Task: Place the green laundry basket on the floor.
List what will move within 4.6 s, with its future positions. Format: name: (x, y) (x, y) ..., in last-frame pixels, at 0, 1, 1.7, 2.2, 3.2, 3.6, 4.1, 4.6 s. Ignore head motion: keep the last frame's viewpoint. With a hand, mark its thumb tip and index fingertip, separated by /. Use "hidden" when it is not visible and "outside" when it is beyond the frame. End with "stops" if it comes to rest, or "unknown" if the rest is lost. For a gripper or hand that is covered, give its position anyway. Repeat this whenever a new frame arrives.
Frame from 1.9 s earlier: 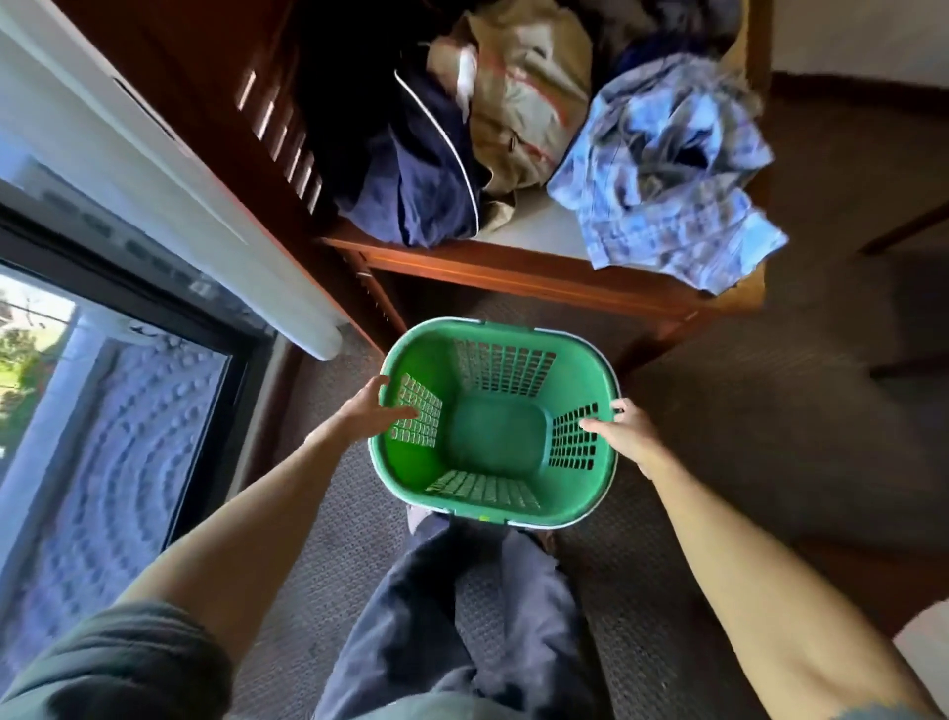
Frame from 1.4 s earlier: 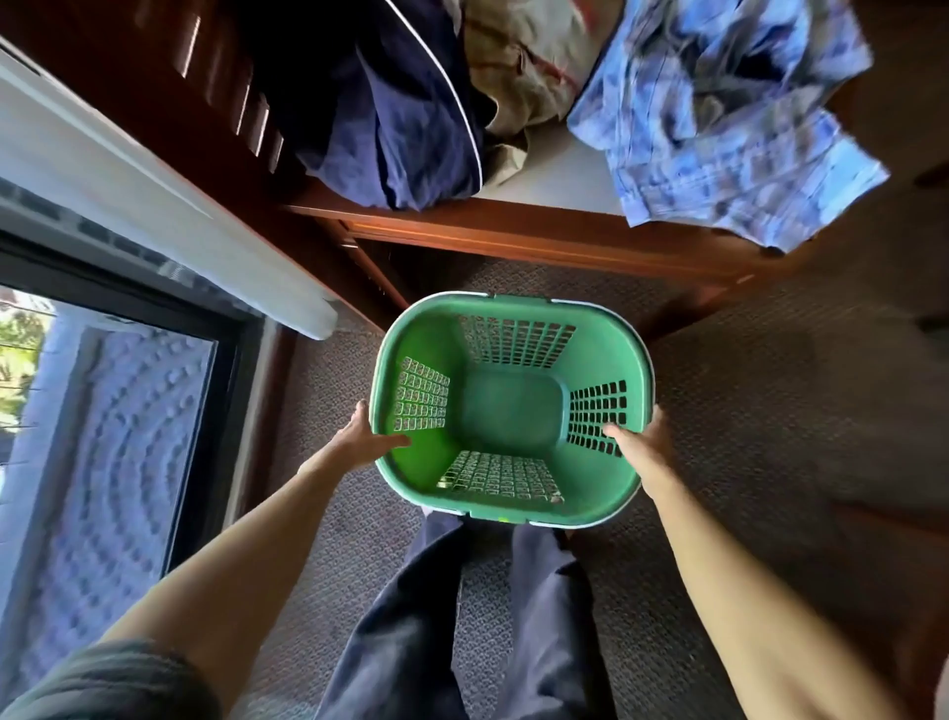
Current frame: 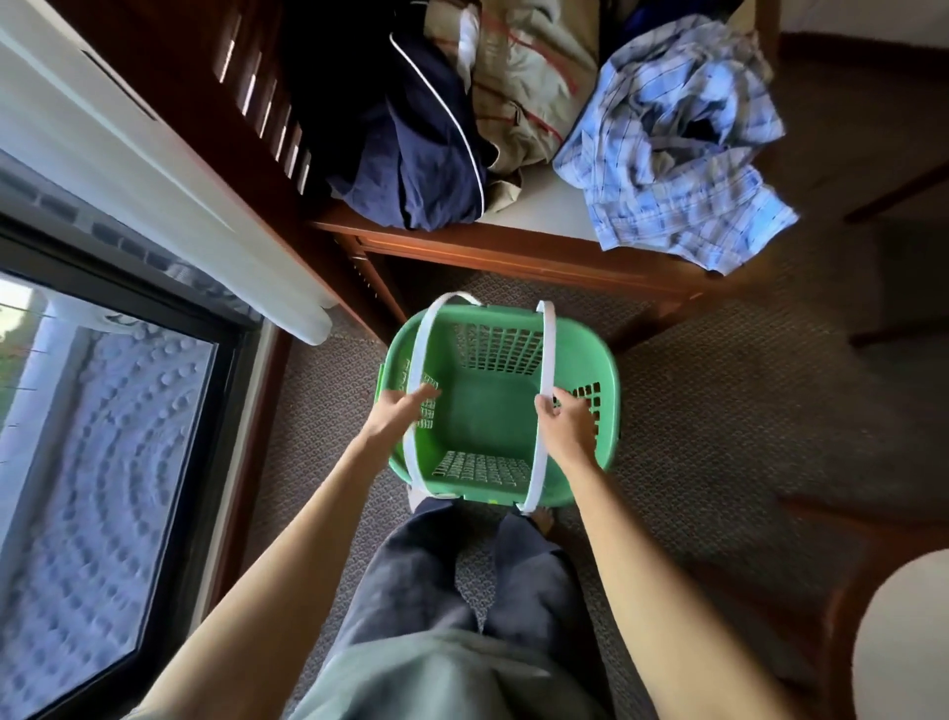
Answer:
green laundry basket: (497, 405) (496, 400) (521, 492) (803, 609) outside outside outside outside
left hand: (440, 387)/(425, 405) (476, 352)/(486, 382) (531, 387)/(527, 439) (805, 455)/(800, 516) outside outside outside outside
right hand: (543, 401)/(541, 410) (532, 351)/(524, 385) (620, 417)/(600, 464) (921, 513)/(900, 568) outside outside outside outside

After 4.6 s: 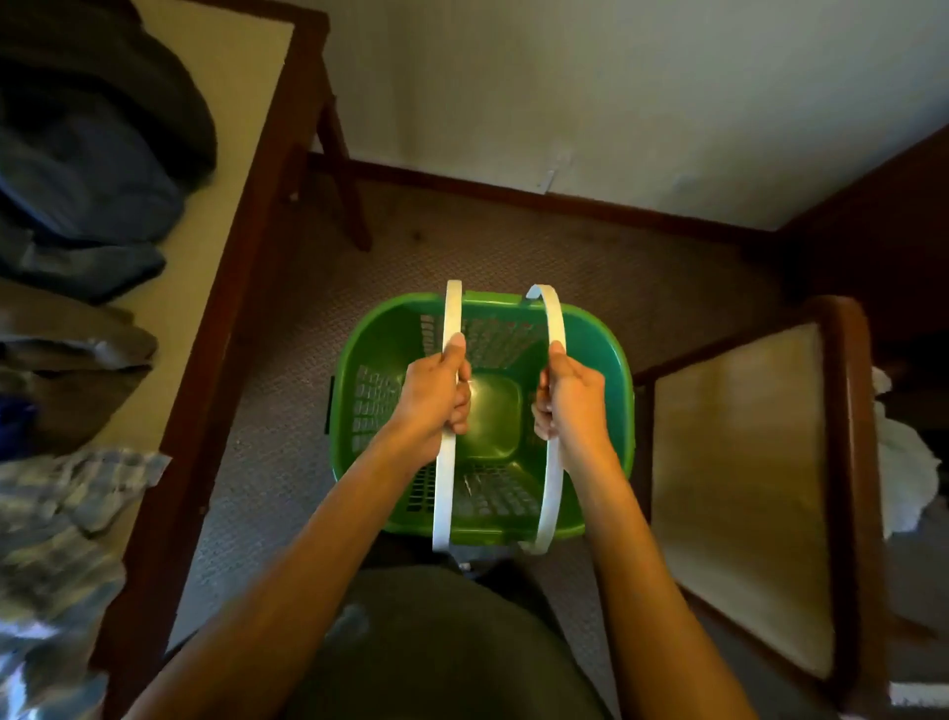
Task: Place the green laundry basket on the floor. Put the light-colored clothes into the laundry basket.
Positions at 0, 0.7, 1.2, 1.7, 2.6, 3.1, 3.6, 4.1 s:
green laundry basket: (483, 419) (491, 184) (507, 170) (497, 176) (493, 224) (491, 198) stops
left hand: (460, 340)/(467, 378) (466, 130)/(469, 151) (463, 118)/(455, 131) (437, 123)/(431, 135) (417, 192)/(383, 189) (414, 159)/(373, 169) (359, 96)/(347, 106) (76, 130)/(100, 133)
right hand: (555, 350)/(545, 386) (548, 143)/(540, 160) (570, 143)/(563, 161) (579, 154)/(579, 168) (570, 215)/(588, 227) (558, 191)/(589, 207) (463, 82)/(480, 103) (199, 104)/(227, 127)

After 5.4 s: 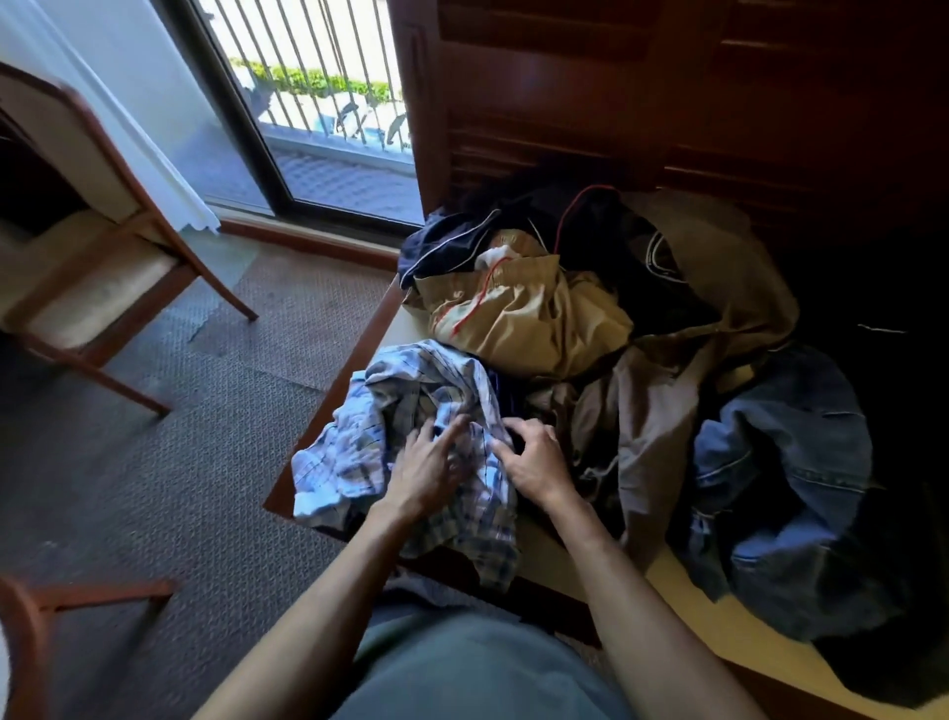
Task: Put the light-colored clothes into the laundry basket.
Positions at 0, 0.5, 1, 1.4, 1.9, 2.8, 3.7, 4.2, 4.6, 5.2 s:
light blue plaid garment: (408, 445) (354, 440) (363, 457) (364, 458) (372, 454) (368, 431) (368, 441) (385, 449) (376, 456) (389, 462)
shiny royal blue garment: (504, 408) (504, 408) (504, 408) (491, 426) (566, 383) (518, 410) (506, 440) (513, 445) (509, 442) (513, 461)
left hand: (472, 468)/(467, 416) (442, 413)/(426, 360) (402, 422)/(377, 371) (408, 460)/(385, 386) (411, 444)/(386, 370) (513, 392)/(487, 356) (425, 422)/(415, 383) (420, 458)/(424, 406) (408, 411)/(404, 416) (418, 434)/(425, 407)
right hand: (493, 446)/(500, 432) (389, 469)/(392, 467) (405, 456)/(426, 456) (483, 462)/(484, 431) (597, 363)/(609, 347) (505, 437)/(520, 421) (450, 436)/(468, 443) (460, 462)/(479, 444) (464, 454)/(481, 441) (454, 442)/(472, 454)

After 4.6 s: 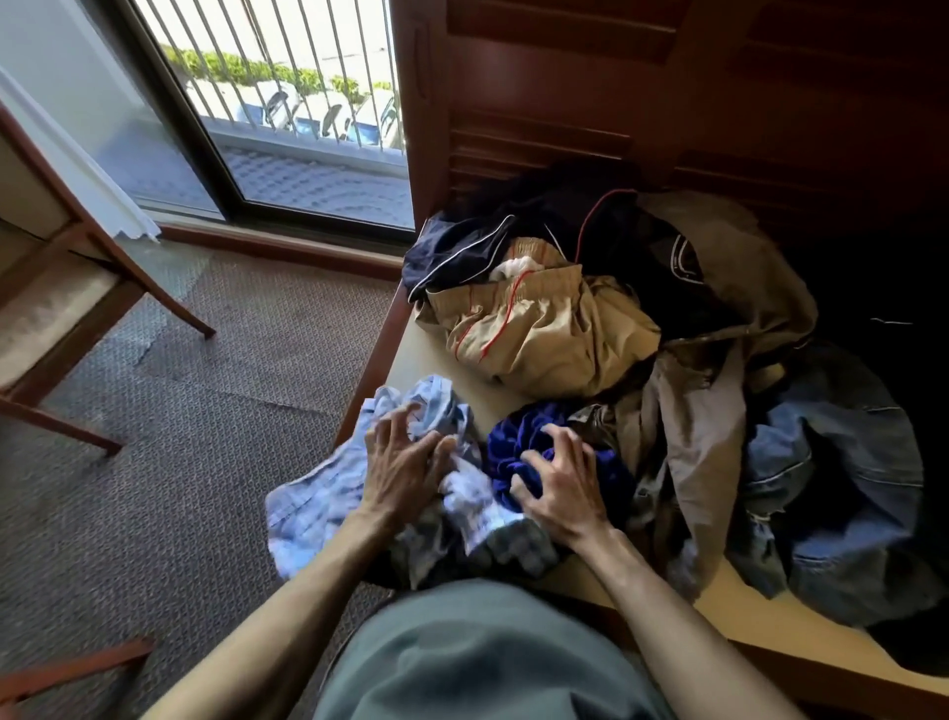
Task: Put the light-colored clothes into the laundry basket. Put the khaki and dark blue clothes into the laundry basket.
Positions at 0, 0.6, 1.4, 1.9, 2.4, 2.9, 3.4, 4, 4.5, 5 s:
light blue plaid garment: (403, 487) (411, 490) (637, 615) outside outside outside outside outside hidden hidden
shiny royal blue garment: (549, 460) (553, 480) outside outside outside outside hidden hidden hidden hidden
left hand: (452, 442)/(442, 446) (460, 464)/(460, 432) (833, 673)/(804, 591) outside outside outside outside (712, 511)/(695, 505) (555, 378)/(549, 376) (544, 315)/(508, 289)
right hand: (515, 482)/(526, 464) (498, 468)/(518, 479) outside outside outside outside outside (738, 586)/(732, 593) (580, 414)/(581, 417) (556, 317)/(609, 302)

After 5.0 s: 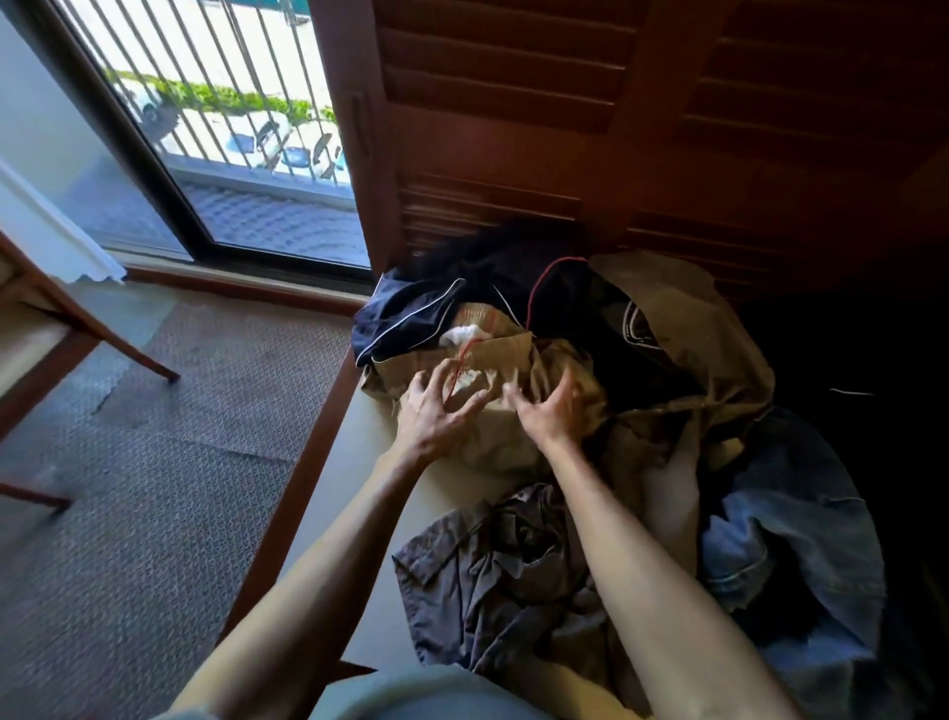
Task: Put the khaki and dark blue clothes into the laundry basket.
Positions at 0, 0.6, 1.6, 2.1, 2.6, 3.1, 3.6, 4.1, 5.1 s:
khaki pants with red drawstring: (482, 393) (472, 429) (441, 469) (453, 491) (460, 504) (446, 504) (414, 501) (435, 527) (399, 518)
left hand: (487, 394)/(454, 362) (455, 468)/(449, 410) (363, 509)/(341, 423) (422, 505)/(404, 420) (476, 455)/(444, 431) (447, 482)/(435, 443) (357, 466)/(375, 474) (410, 574)/(414, 489) (401, 513)/(391, 459)
right hand: (505, 391)/(562, 370) (431, 499)/(445, 499) (378, 483)/(361, 495) (520, 456)/(559, 464) (496, 404)/(499, 429) (466, 446)/(481, 438) (369, 637)/(367, 574) (500, 465)/(555, 476) (413, 606)/(403, 568)

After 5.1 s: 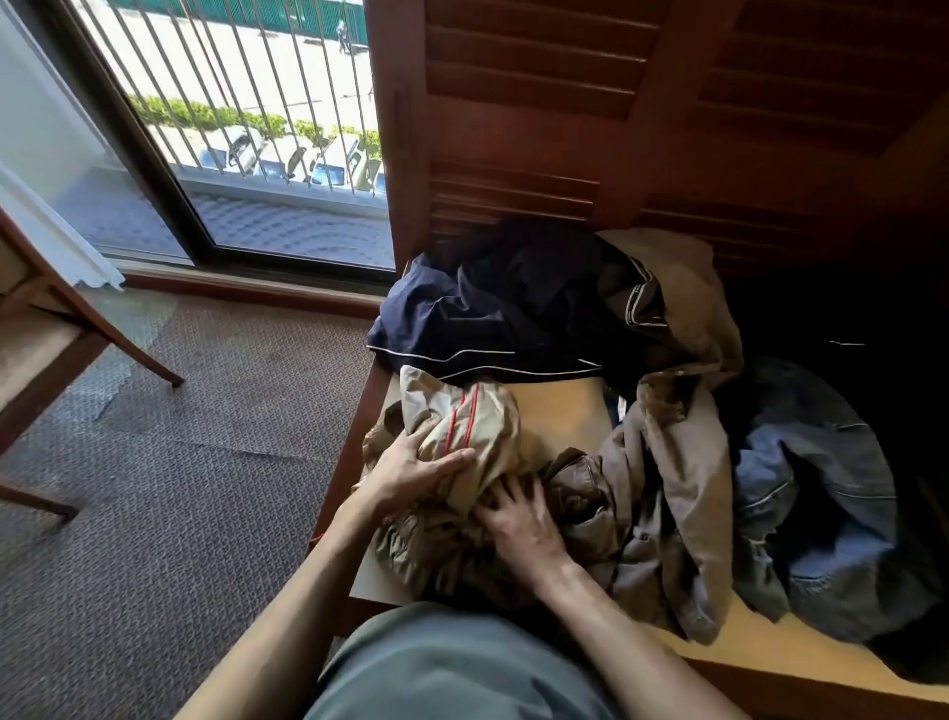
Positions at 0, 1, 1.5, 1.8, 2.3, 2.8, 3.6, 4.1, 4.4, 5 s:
khaki pants with red drawstring: (445, 482) (447, 456) (444, 457) (451, 468) (460, 469) (456, 459) (448, 471) (451, 474) (442, 475) (443, 473)
navy garment with white piping: (497, 304) (487, 294) (519, 325) (565, 393) (551, 388) (552, 405) (531, 399) (526, 394) (530, 393) (501, 403)
left hand: (475, 455)/(450, 416) (457, 442)/(463, 418) (444, 445)/(453, 416) (441, 440)/(447, 414) (467, 396)/(461, 398) (472, 411)/(462, 406) (491, 406)/(468, 380) (481, 388)/(465, 373) (499, 379)/(463, 364) (478, 390)/(458, 375)
right hand: (480, 549)/(467, 515) (414, 339)/(427, 296) (523, 385)/(527, 386) (610, 460)/(609, 443) (545, 321)/(545, 320) (560, 328)/(586, 338) (581, 357)/(609, 362) (496, 388)/(517, 393) (464, 428)/(478, 422) (500, 365)/(522, 361)

